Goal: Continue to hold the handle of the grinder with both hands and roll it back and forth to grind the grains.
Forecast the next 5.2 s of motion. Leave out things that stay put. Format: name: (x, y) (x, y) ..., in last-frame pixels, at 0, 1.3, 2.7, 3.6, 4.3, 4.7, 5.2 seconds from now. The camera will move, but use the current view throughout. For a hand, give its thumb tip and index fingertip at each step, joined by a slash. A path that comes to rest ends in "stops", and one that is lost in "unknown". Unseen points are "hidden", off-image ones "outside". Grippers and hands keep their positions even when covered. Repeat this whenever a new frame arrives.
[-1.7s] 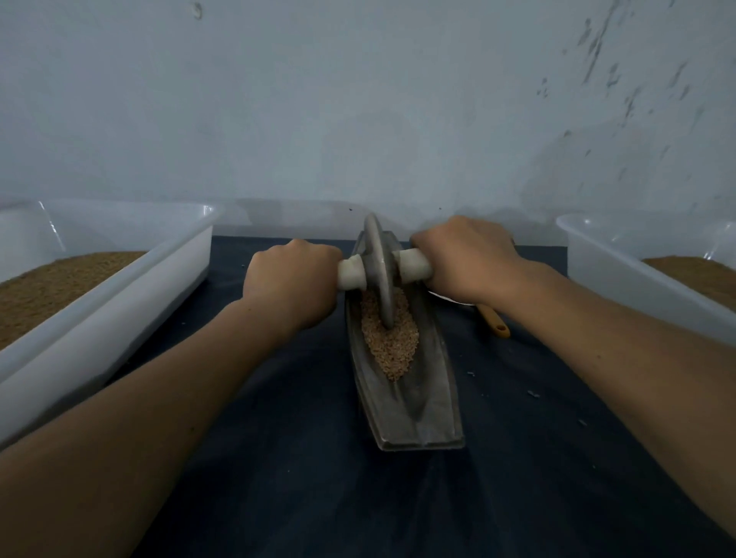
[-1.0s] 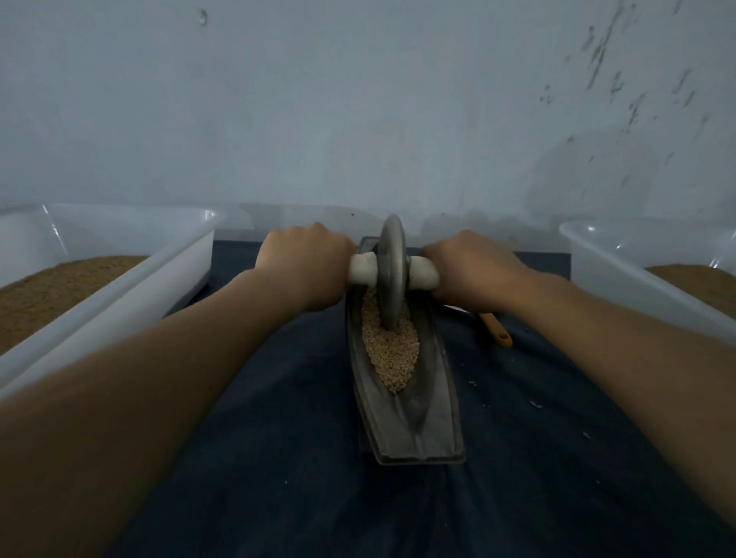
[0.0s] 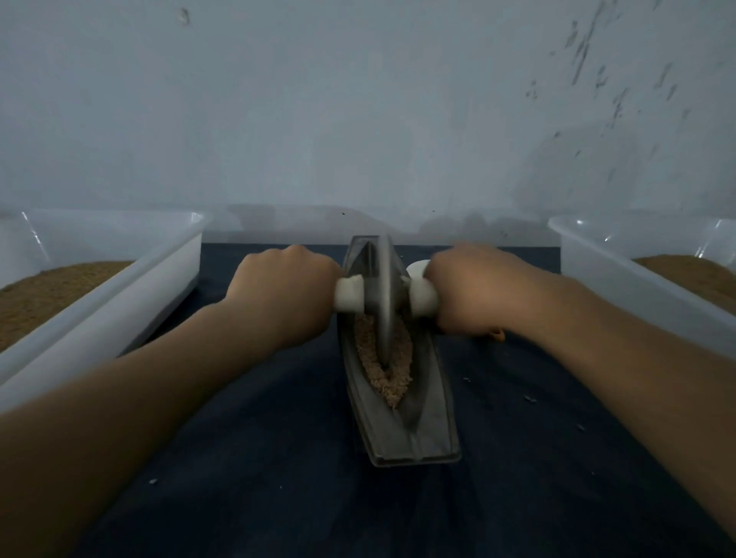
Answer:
metal grinding wheel with handles: (385, 296) (385, 294) (389, 293) (394, 312) (379, 272) (394, 308) (390, 304)
left hand: (318, 294)/(323, 289) (319, 297)/(324, 290) (306, 288)/(308, 286) (315, 311)/(319, 299) (323, 273)/(325, 270) (310, 313)/(308, 307) (314, 296)/(314, 293)
right hand: (437, 310)/(442, 295) (428, 323)/(429, 303) (428, 315)/(435, 306) (445, 330)/(445, 307) (425, 282)/(424, 273) (457, 341)/(443, 319) (450, 323)/(447, 310)

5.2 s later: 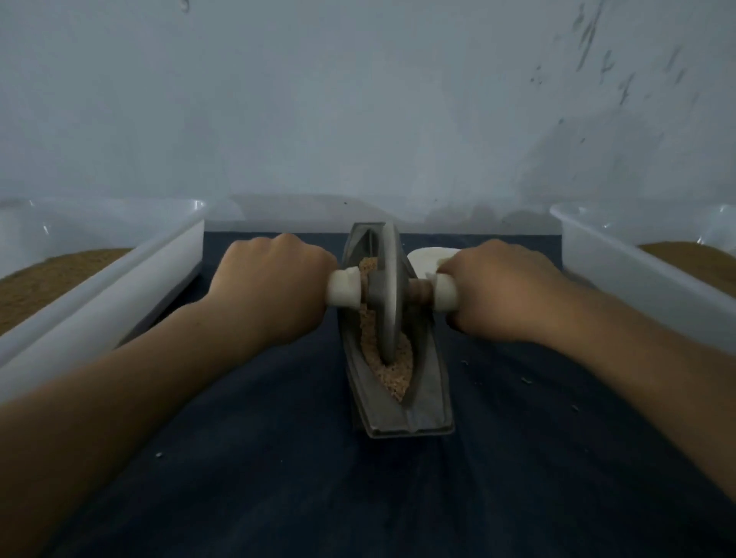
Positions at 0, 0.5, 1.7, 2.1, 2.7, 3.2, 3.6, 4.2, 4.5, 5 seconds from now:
metal grinding wheel with handles: (390, 290) (388, 283) (380, 250) (382, 269) (395, 295) (392, 290) (385, 281) (390, 295) (377, 247) (374, 247)
left hand: (315, 282)/(314, 279) (320, 285)/(323, 278) (331, 245)/(333, 239) (321, 270)/(317, 265) (298, 303)/(300, 291) (310, 290)/(314, 283) (321, 290)/(323, 280) (309, 302)/(313, 288) (330, 247)/(330, 240) (327, 254)/(327, 244)
right hand: (449, 308)/(445, 296) (441, 303)/(436, 292) (422, 253)/(421, 246) (428, 276)/(429, 269) (468, 313)/(467, 303) (444, 309)/(437, 295) (446, 301)/(446, 293) (454, 320)/(444, 300) (422, 256)/(420, 249) (426, 250)/(421, 246)

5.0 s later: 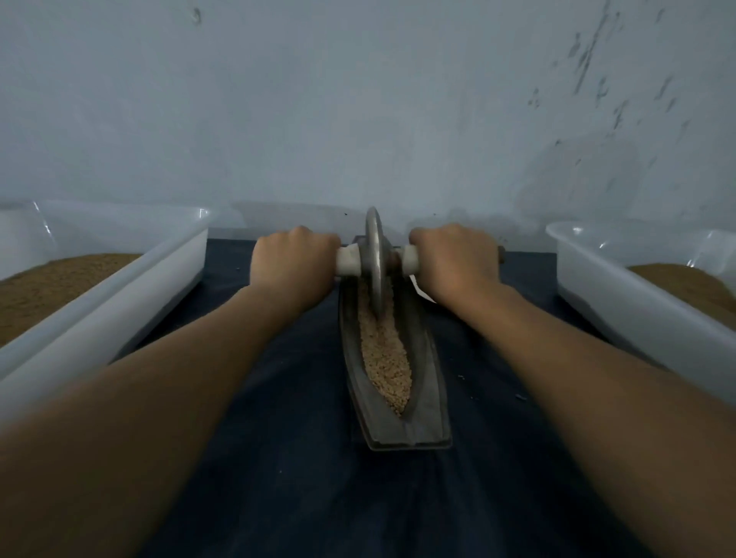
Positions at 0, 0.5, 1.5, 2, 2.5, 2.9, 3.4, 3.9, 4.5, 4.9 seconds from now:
metal grinding wheel with handles: (375, 260) (381, 271) (390, 291) (392, 302) (398, 308) (390, 306) (386, 302) (388, 299) (393, 314) (381, 281)
left hand: (329, 266)/(329, 256) (327, 268)/(330, 265) (325, 289)/(330, 283) (322, 295)/(326, 284) (314, 313)/(321, 299) (313, 315)/(316, 302) (322, 311)/(321, 301) (319, 302)/(325, 290) (311, 334)/(314, 312) (324, 282)/(329, 274)
right hand: (426, 264)/(421, 260) (423, 280)/(421, 273) (432, 308)/(438, 294) (439, 311)/(441, 296) (442, 330)/(444, 310) (441, 328)/(437, 311) (444, 321)/(443, 304) (439, 316)/(437, 303) (456, 338)/(450, 317) (426, 300)/(416, 287)

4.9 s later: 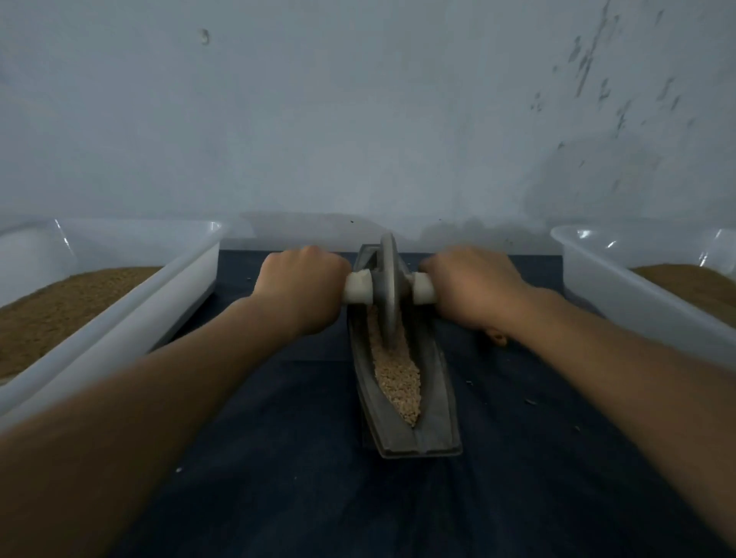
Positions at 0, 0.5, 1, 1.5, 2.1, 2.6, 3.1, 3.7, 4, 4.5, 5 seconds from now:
metal grinding wheel with handles: (389, 288) (387, 279) (391, 280) (383, 279) (379, 277) (385, 274) (380, 281) (389, 307) (389, 274) (388, 281) (388, 280)
left hand: (333, 290)/(338, 283) (335, 285)/(335, 280) (336, 274)/(341, 271) (330, 282)/(330, 281) (328, 289)/(330, 288) (332, 276)/(335, 273) (327, 294)/(330, 290) (322, 319)/(323, 308) (337, 275)/(337, 267) (330, 288)/(331, 280) (335, 279)/(335, 273)
right hand: (433, 305)/(423, 293) (436, 296)/(430, 287) (432, 294)/(434, 285) (431, 283)/(429, 271) (437, 284)/(428, 275) (427, 275)/(422, 268) (431, 284)/(424, 278) (447, 319)/(447, 304) (431, 279)/(430, 272) (432, 285)/(433, 279) (430, 286)/(427, 278)

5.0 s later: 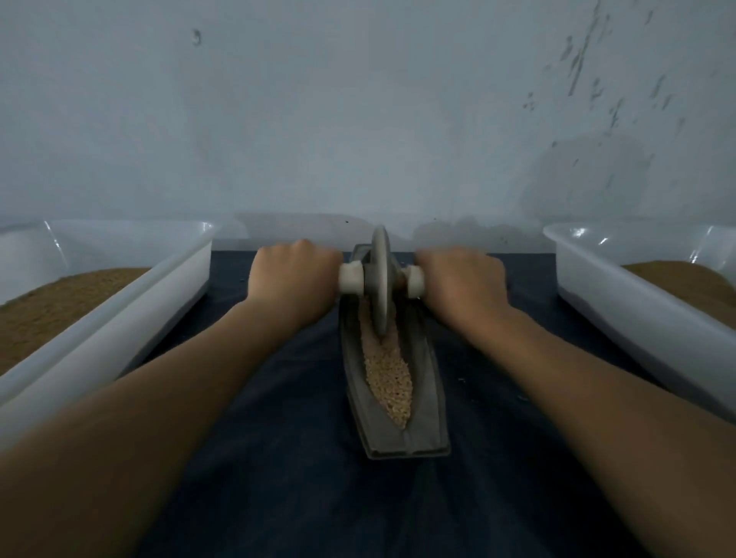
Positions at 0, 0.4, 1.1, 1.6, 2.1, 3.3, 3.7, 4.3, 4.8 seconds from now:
metal grinding wheel with handles: (381, 280) (382, 313) (373, 274) (383, 276) (374, 274) (387, 306) (377, 280) (385, 304) (387, 301)
left hand: (327, 279)/(327, 272) (317, 323)/(314, 316) (323, 281)/(323, 279) (325, 270)/(329, 265) (322, 280)/(322, 276) (316, 319)/(320, 304) (326, 293)/(329, 286) (318, 311)/(320, 302) (320, 304)/(323, 290)
right hand: (422, 285)/(419, 277) (441, 323)/(440, 308) (428, 276)/(423, 270) (423, 280)/(426, 271) (424, 272)/(419, 265) (440, 317)/(439, 304) (424, 287)/(415, 279) (436, 311)/(434, 302) (438, 304)/(430, 292)

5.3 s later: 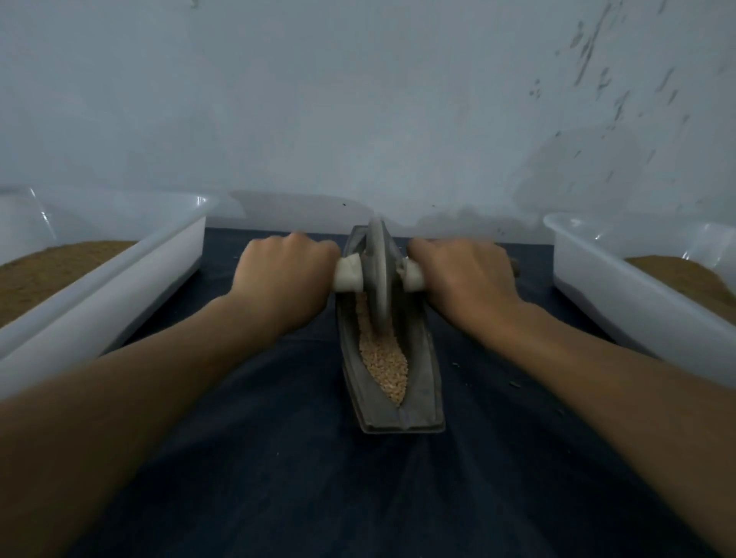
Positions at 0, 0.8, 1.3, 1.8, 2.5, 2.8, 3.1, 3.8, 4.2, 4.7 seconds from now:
metal grinding wheel with handles: (378, 274) (384, 282) (385, 290) (390, 297) (380, 265) (395, 304) (380, 270) (389, 300) (374, 266) (376, 262)
left hand: (313, 281)/(314, 271) (314, 279)/(313, 272) (307, 290)/(307, 283) (308, 289)/(309, 282) (323, 260)/(319, 255) (304, 303)/(308, 290) (322, 267)/(318, 261) (305, 296)/(304, 286) (317, 272)/(316, 268) (322, 266)/(323, 263)
right hand: (437, 280)/(432, 269) (435, 277)/(432, 268) (443, 292)/(436, 275) (445, 298)/(436, 281) (421, 264)/(420, 248) (453, 309)/(446, 290) (423, 270)/(423, 251) (454, 315)/(456, 299) (428, 272)/(422, 260) (424, 263)/(419, 252)

